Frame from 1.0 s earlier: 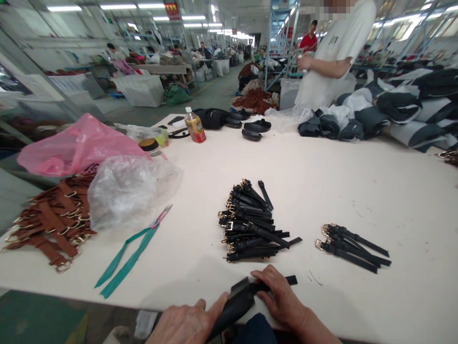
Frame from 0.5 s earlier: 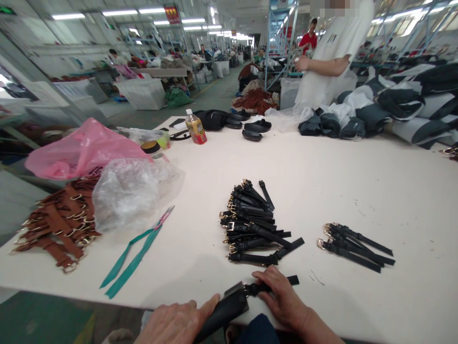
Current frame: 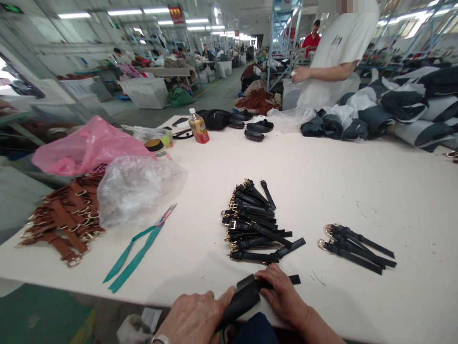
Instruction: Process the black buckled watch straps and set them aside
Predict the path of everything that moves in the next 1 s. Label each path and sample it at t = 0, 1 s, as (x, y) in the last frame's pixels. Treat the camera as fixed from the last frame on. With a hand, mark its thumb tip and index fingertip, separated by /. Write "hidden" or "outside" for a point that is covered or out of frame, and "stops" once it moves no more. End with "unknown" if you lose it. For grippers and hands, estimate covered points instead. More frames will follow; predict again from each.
black handheld tool: (240, 302) (217, 304)
left hand: (202, 336)/(227, 294) (188, 333)/(210, 293)

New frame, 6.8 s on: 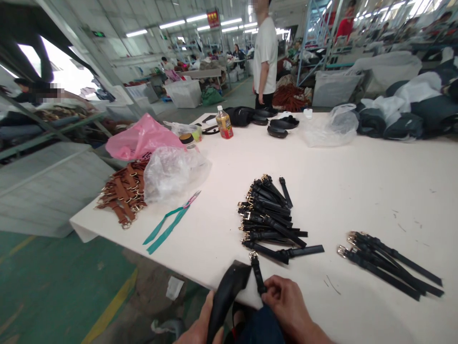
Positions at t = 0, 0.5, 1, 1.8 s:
black buckled watch strap: (258, 276) (274, 282) stops
right hand: (269, 298)/(265, 295) (291, 285)/(279, 281) (289, 280)/(279, 281) (288, 278)/(281, 286)

